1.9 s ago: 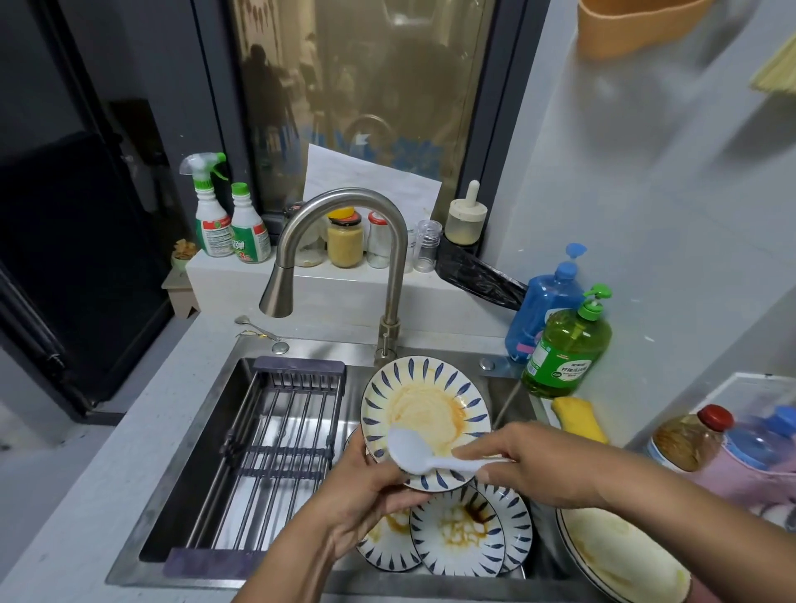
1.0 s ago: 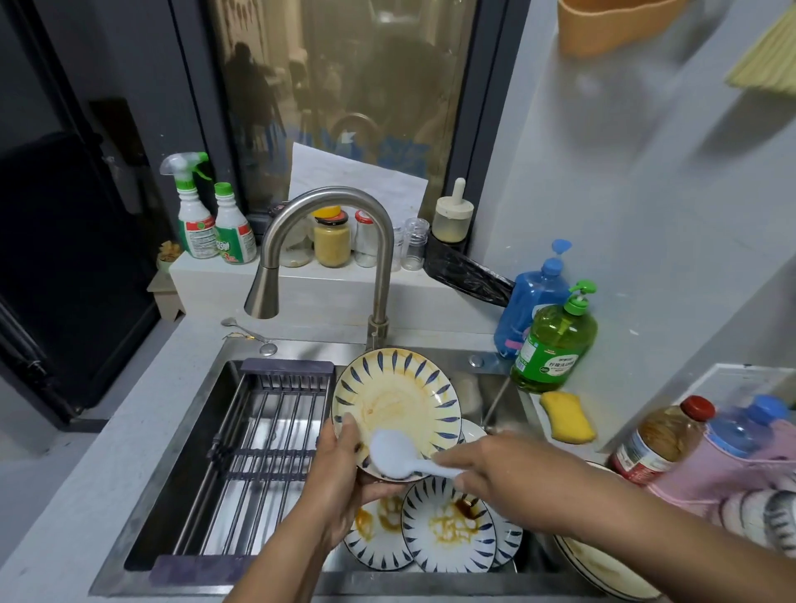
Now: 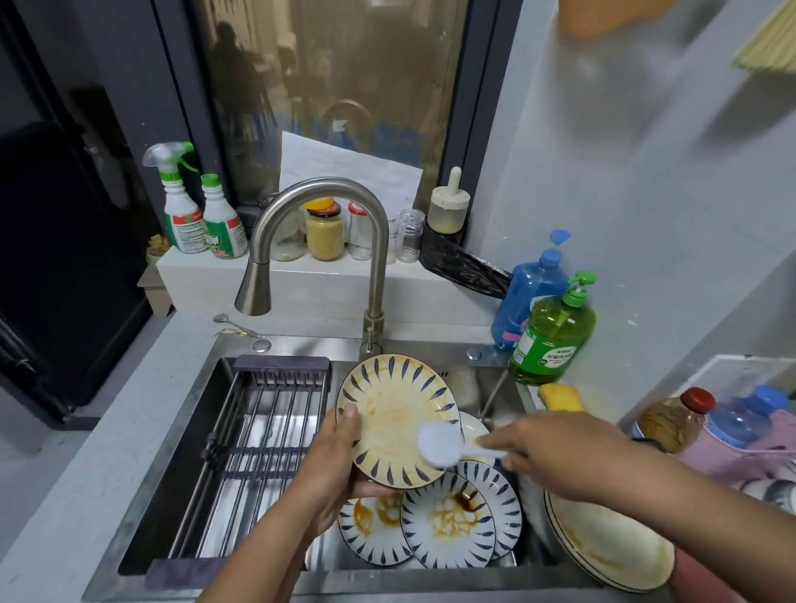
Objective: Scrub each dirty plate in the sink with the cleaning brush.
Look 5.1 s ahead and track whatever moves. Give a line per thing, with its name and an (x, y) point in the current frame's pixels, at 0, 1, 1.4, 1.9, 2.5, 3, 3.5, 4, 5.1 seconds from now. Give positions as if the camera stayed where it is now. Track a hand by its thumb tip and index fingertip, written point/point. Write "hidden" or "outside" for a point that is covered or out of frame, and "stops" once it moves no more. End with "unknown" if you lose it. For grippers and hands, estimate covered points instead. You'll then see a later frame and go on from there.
white dish brush: (460, 449) (553, 418) (611, 379) (618, 386) (594, 398) (535, 411) (493, 418) (475, 430) (456, 420)
blue-striped plate: (398, 420) (510, 444) (578, 487) (600, 512) (607, 517) (609, 526) stops
blue-striped plate: (448, 522) (448, 522) (448, 522) (448, 522) (448, 522) (448, 522) (444, 525) (438, 470) (447, 415)
left hand: (357, 402)/(369, 404) (468, 410)/(478, 415) (541, 436)/(542, 462) (572, 470)/(567, 477) (601, 466)/(565, 464) (433, 484)/(412, 475) (401, 531)/(404, 529) (404, 488)/(406, 467) (430, 467)/(432, 419)
right hand: (501, 452)/(469, 438) (587, 440)/(561, 414) (657, 412)/(630, 389) (661, 418)/(634, 392) (635, 427)/(611, 402) (574, 435)/(552, 413) (527, 440)/(509, 422) (505, 447)/(489, 431) (493, 432)/(469, 407)

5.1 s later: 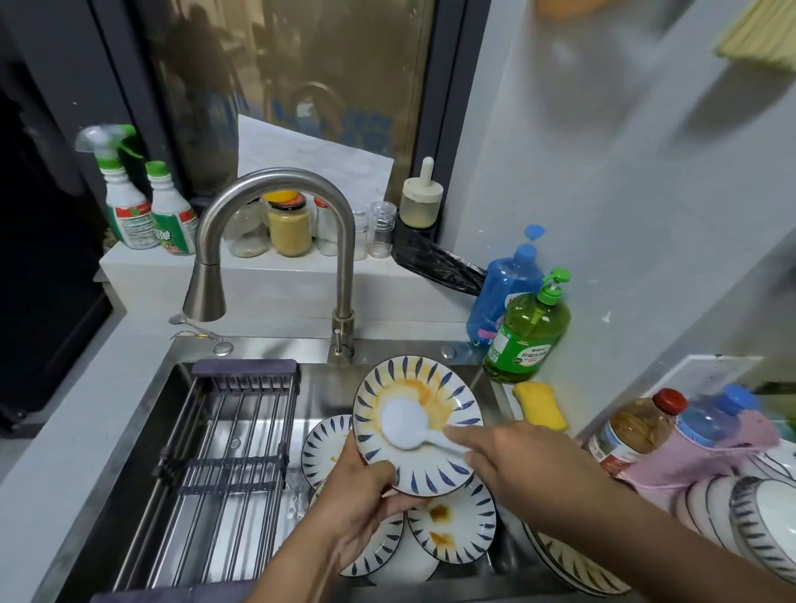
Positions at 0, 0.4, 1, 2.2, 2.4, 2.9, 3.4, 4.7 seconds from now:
white dish brush: (425, 434) (419, 413) (475, 399) (439, 430) (475, 422) (487, 401) (481, 454) (565, 366)
blue-striped plate: (418, 425) (438, 430) (435, 430) (436, 431) (421, 424) (433, 425) (427, 410) (525, 475)
left hand: (399, 483)/(401, 430) (420, 493)/(417, 433) (401, 434)/(408, 428) (396, 415)/(409, 419) (378, 409)/(396, 411) (399, 414)/(406, 411) (385, 398)/(397, 398) (475, 425)/(479, 439)
right hand: (465, 447)/(440, 418) (457, 428)/(434, 404) (512, 412)/(485, 386) (484, 444)/(456, 418) (510, 431)/(481, 409) (543, 420)/(498, 387) (518, 458)/(487, 440) (608, 400)/(586, 372)

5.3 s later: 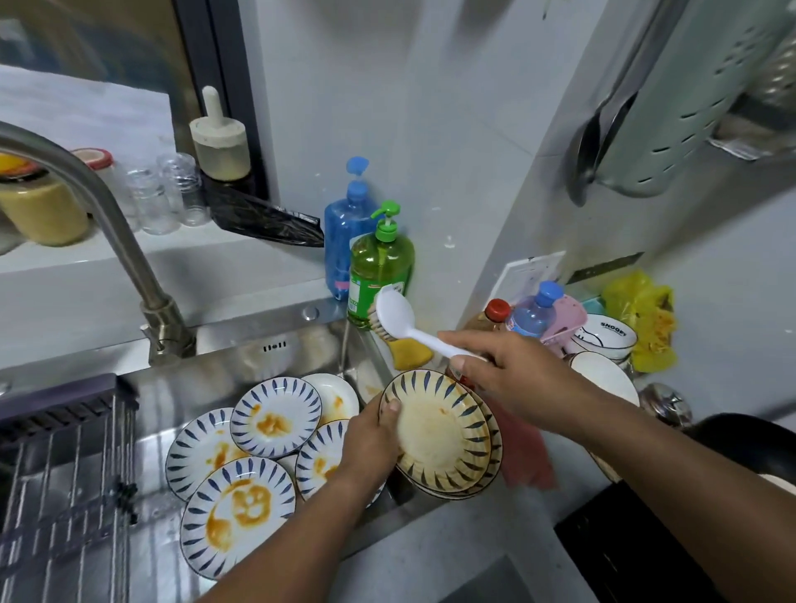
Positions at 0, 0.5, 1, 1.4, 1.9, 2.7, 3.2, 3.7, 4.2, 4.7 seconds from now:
white dish brush: (412, 331) (418, 337) (367, 347) (326, 364) (302, 360) (299, 383) (276, 354) (237, 369) (266, 389) (247, 351)
blue-striped plate: (434, 431) (444, 434) (449, 439) stops
blue-striped plate: (275, 416) (275, 416) (275, 416) (275, 416) (277, 416) (278, 393) (249, 386) (237, 409) (203, 404) (236, 404)
left hand: (395, 397)/(404, 404) (404, 409)/(401, 392) (330, 406)/(317, 420) (241, 472)/(247, 477) (251, 447)/(253, 448) (264, 430)/(267, 417) (243, 446)/(235, 404) (223, 483)/(218, 426) (183, 446)/(174, 422) (195, 431)/(205, 417)
right hand: (453, 357)/(432, 331) (458, 361)/(436, 337) (408, 364)/(388, 343) (364, 376)/(349, 360) (340, 373)/(324, 359) (326, 381)/(313, 370) (310, 359)/(288, 339) (277, 373)/(252, 359) (311, 389)/(286, 379) (299, 361)/(260, 342)

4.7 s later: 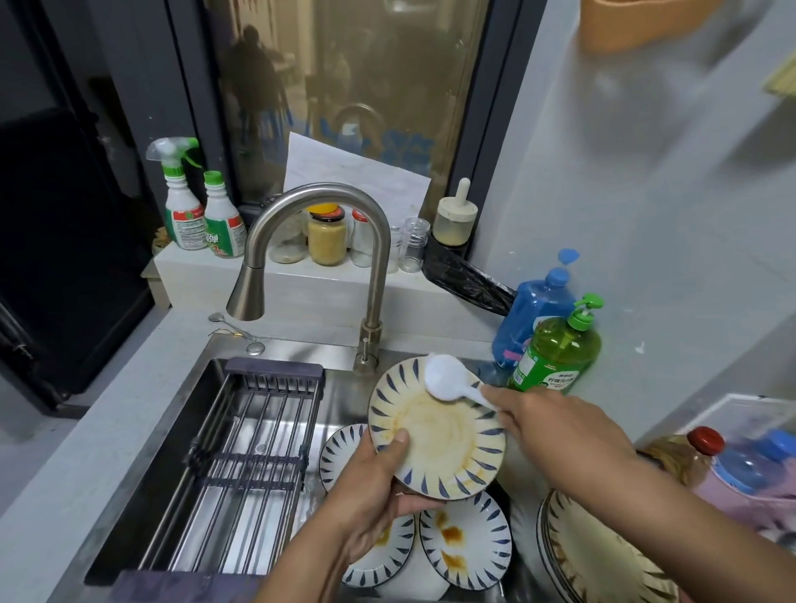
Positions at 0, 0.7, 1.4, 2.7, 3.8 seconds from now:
white dish brush: (464, 388) (487, 416) (480, 441) (462, 472) (592, 456)
blue-striped plate: (437, 428) (425, 431) (416, 417) (421, 414) (541, 480)
left hand: (409, 436)/(410, 428) (389, 424)/(400, 426) (398, 426)/(392, 413) (399, 423)/(393, 402) (497, 436)/(501, 448)
right hand: (506, 413)/(475, 384) (529, 417)/(495, 403) (524, 444)/(491, 431) (502, 486)/(474, 468) (639, 483)/(602, 457)

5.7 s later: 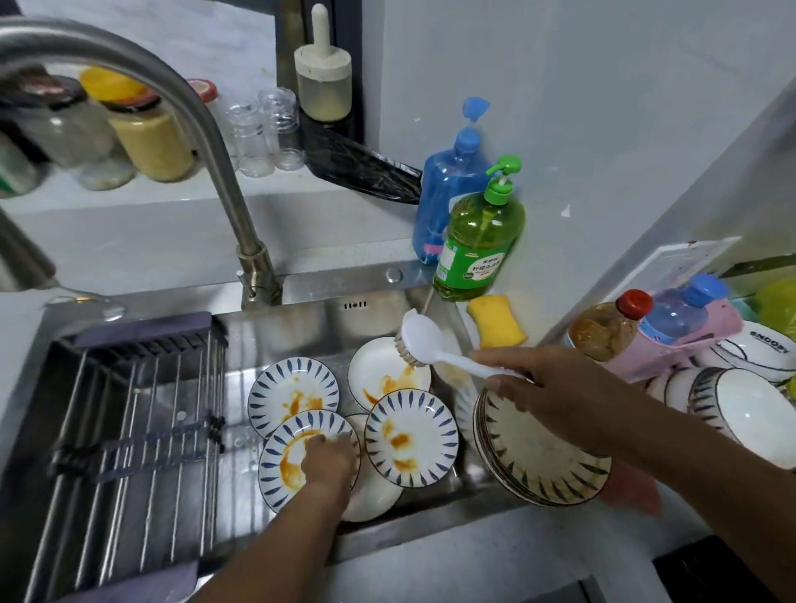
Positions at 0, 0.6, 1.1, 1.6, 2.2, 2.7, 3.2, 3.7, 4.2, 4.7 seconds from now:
white dish brush: (439, 354) (369, 384) (353, 387) (366, 359) (315, 366) (372, 375) (372, 333) (377, 406) (373, 323) (390, 344)
blue-striped plate: (306, 460) (299, 453) (293, 448) (310, 405) (311, 411) (257, 395) (308, 409) (286, 397) (290, 407) (278, 384)
right hand: (491, 374)/(467, 351) (411, 395)/(391, 376) (393, 399)/(374, 380) (409, 378)/(379, 352) (367, 372)/(333, 344) (414, 381)/(380, 360) (421, 346)/(385, 319) (426, 395)/(380, 380) (434, 336)/(379, 303) (448, 346)/(398, 320)

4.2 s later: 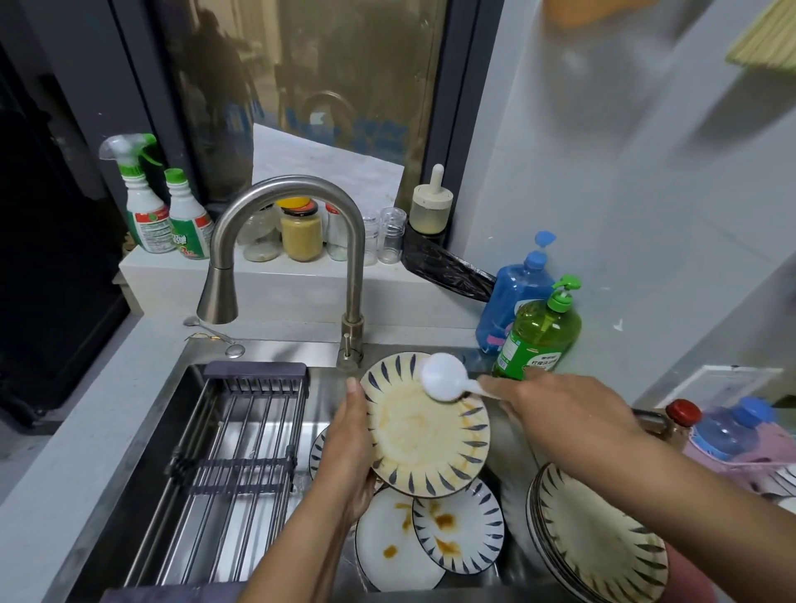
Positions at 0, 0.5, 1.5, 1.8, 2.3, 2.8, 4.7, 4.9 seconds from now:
white dish brush: (465, 384) (476, 404) (487, 396) (449, 458) (515, 384) (582, 379) (494, 408) (489, 410)
blue-striped plate: (423, 424) (417, 407) (441, 424) (448, 413) (494, 432) (574, 503) (598, 506) (598, 506)
blue-striped plate: (458, 526) (458, 526) (458, 526) (458, 526) (458, 526) (458, 526) (456, 521) (453, 504)
left hand: (356, 370)/(382, 381) (351, 367)/(368, 366) (374, 371)/(397, 378) (376, 373)/(397, 385) (431, 385)/(446, 390) (514, 436)/(529, 462) (424, 530)/(425, 519) (416, 524)/(430, 504)
right hand: (513, 401)/(471, 371) (524, 412)/(483, 387) (541, 411)/(499, 383) (489, 468)/(464, 459) (547, 400)/(523, 388) (629, 409)/(604, 388) (530, 427)/(513, 409) (524, 429)/(508, 412)

